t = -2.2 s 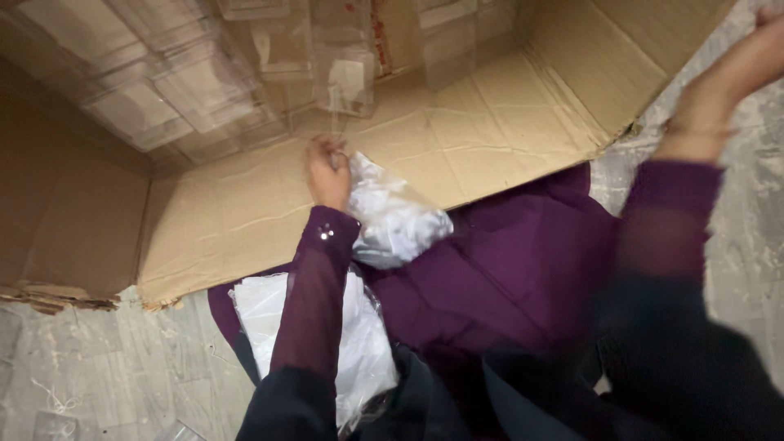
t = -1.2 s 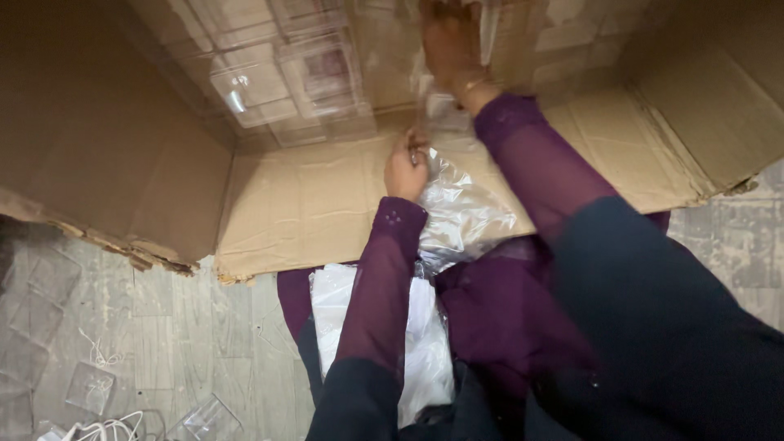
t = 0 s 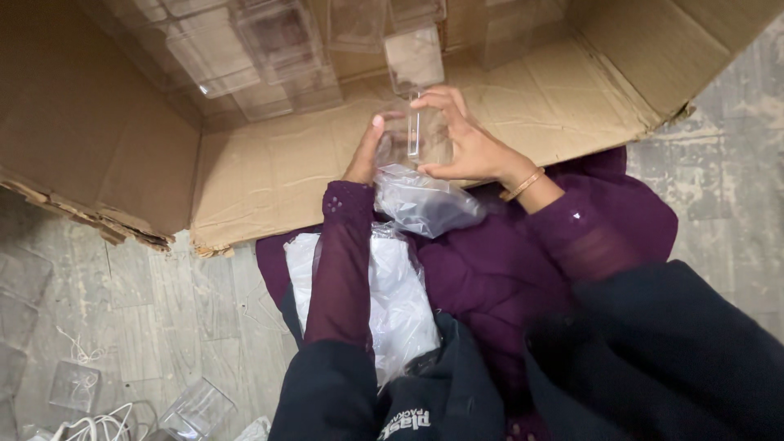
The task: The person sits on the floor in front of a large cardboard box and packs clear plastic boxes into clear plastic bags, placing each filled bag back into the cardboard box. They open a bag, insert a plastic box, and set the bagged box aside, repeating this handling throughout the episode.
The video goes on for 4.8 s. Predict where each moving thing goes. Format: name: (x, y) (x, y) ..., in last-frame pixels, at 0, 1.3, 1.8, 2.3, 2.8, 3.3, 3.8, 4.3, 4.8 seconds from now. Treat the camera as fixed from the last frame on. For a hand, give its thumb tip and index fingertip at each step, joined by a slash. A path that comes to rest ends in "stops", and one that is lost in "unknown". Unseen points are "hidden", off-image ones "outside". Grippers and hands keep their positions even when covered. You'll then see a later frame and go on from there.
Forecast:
clear plastic bag: (425, 202) (424, 256) (449, 288) (453, 297) (459, 303) (475, 319) (476, 309) (463, 198) (555, 223)
clear plastic bag: hidden hidden hidden hidden hidden hidden hidden (447, 249) (475, 253)
clear plastic box: (414, 132) (502, 245) (502, 343) (502, 343) hidden hidden hidden (459, 199) (581, 208)
left hand: (377, 120)/(402, 118) (436, 208)/(462, 181) (452, 192)/(467, 214) (446, 242)/(453, 233) (449, 249)/(453, 243) (436, 258)/(434, 275) (460, 260)/(459, 259) (413, 168)/(412, 171) (498, 175)/(487, 177)
right hand: (426, 172)/(419, 100) (475, 241)/(517, 184) (509, 234)/(500, 228) (492, 266)/(490, 263) (494, 263)/(487, 257) (525, 292)/(518, 312) (525, 294)/(520, 284) (483, 184)/(485, 177) (621, 184)/(594, 176)

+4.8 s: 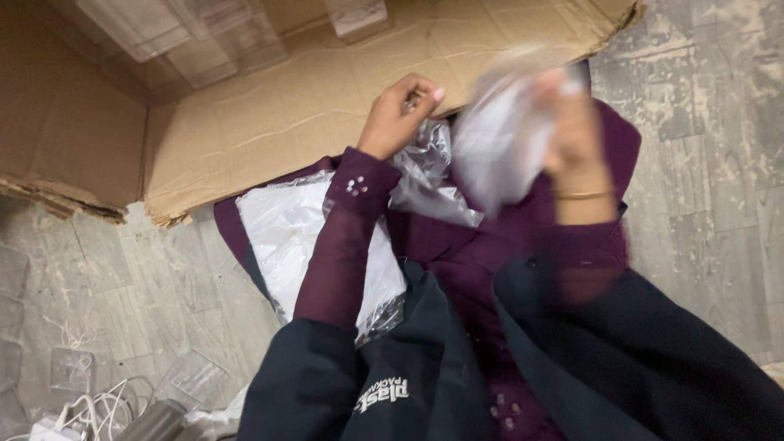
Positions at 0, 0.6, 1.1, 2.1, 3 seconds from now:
clear plastic bag: (505, 135) (653, 33) hidden hidden hidden
clear plastic bag: (429, 178) (428, 178) (431, 168) (393, 105) (426, 133)
clear plastic box: (514, 104) (658, 22) hidden hidden hidden
clear plastic box: (358, 15) (358, 15) (358, 15) (358, 15) (422, 123)
left hand: (439, 91)/(431, 96) (419, 82)/(433, 88) (401, 51)/(433, 54) (346, 44)/(342, 53) (375, 113)/(382, 112)
right hand: (564, 79)/(538, 77) (695, 29)/(688, 33) (430, 126)/(428, 94) (418, 11)/(414, 10) (452, 109)/(452, 102)

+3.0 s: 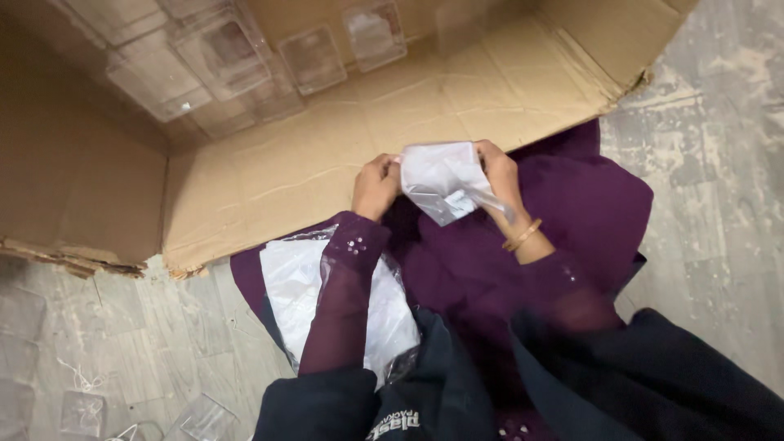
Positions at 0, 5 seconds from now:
left hand: (393, 162)/(400, 161) (303, 125)/(266, 99)
right hand: (470, 159)/(470, 152) outside

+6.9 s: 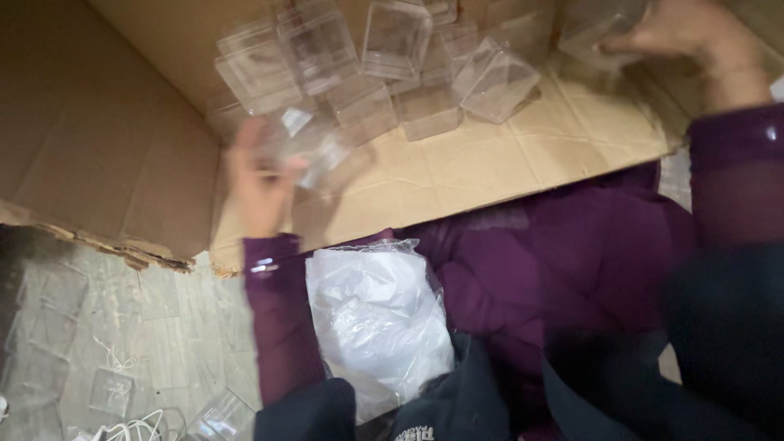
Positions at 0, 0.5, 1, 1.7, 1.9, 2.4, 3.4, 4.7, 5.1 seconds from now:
clear plastic box: (306, 145) (370, 116) (379, 123) stops
clear plastic box: (603, 29) (459, 147) (452, 142) stops
clear plastic box: hidden (241, 125) (241, 125) (217, 147) (327, 159) (438, 208) (424, 243) (427, 247) (429, 252)
clear plastic box lid: hidden hidden hidden (598, 37) (622, 81) (459, 219) (452, 242) stops
left hand: (302, 171)/(257, 134) (372, 145)/(347, 119) (228, 147)/(187, 123) (226, 161)/(167, 142) (323, 185)/(282, 146) (390, 187)/(427, 163) (391, 205)/(431, 186) (404, 213)/(437, 188) (406, 217)/(437, 190)
right hand: (600, 54)/outside (456, 172)/(432, 101) (547, 24)/(555, 14) (603, 45)/outside (627, 106)/(686, 61) (481, 217)/(477, 182) (451, 288)/(443, 218) (443, 289)/(437, 202) (439, 290)/(435, 202)

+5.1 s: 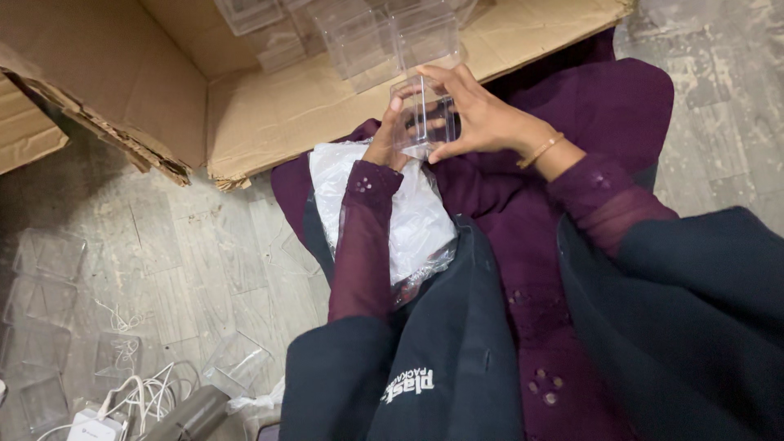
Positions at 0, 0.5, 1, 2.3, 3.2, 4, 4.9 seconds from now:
clear plastic box: (419, 116) (439, 57) stops
pack of plastic bags: (410, 220) (410, 220) (393, 227) (392, 229) (393, 237) (385, 229) (393, 241)
clear plastic bag: hidden hidden hidden hidden (387, 139) (359, 150) (379, 147)
left hand: (394, 100)/(419, 87) (319, 92)/(324, 69) (338, 141)/(335, 130) (377, 155)/(363, 132) (376, 180)/(376, 155) (338, 143)/(342, 126) (366, 189)/(363, 170)
right hand: (434, 163)/(418, 66) (427, 80)/(476, 6) (393, 137)/(376, 135) (384, 151)/(387, 143) (390, 118)/(389, 113) (374, 138)/(371, 122) (394, 106)/(392, 101)

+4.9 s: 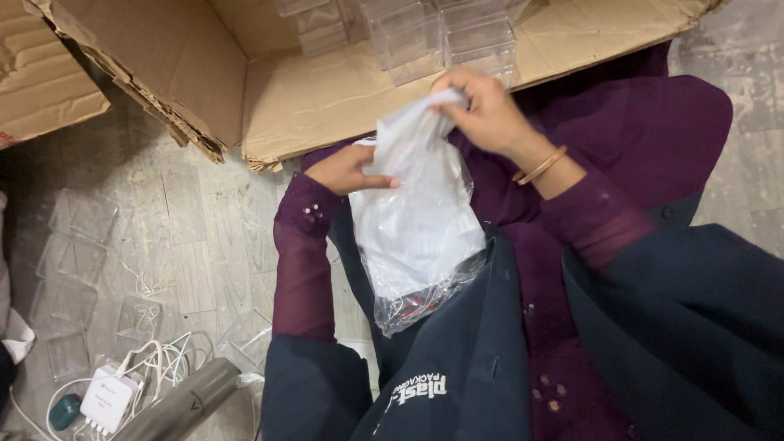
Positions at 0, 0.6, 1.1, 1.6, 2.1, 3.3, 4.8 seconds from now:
pack of plastic bags: (416, 243) (413, 291) stops
clear plastic bag: (414, 147) (464, 95) (453, 153) (422, 188) (421, 176) (449, 164) (488, 176)
left hand: (395, 187)/(393, 167) (370, 157)/(345, 79) (400, 186)/(391, 187) (380, 194)/(372, 185) (422, 115)/(424, 107) (433, 85)/(447, 84) (479, 78)/(473, 98)
right hand: (434, 107)/(433, 101) (525, 5)/(513, 6) (491, 70)/(474, 61) (444, 137)/(432, 133) (435, 131)/(428, 125) (476, 80)/(467, 74) (526, 120)/(505, 118)

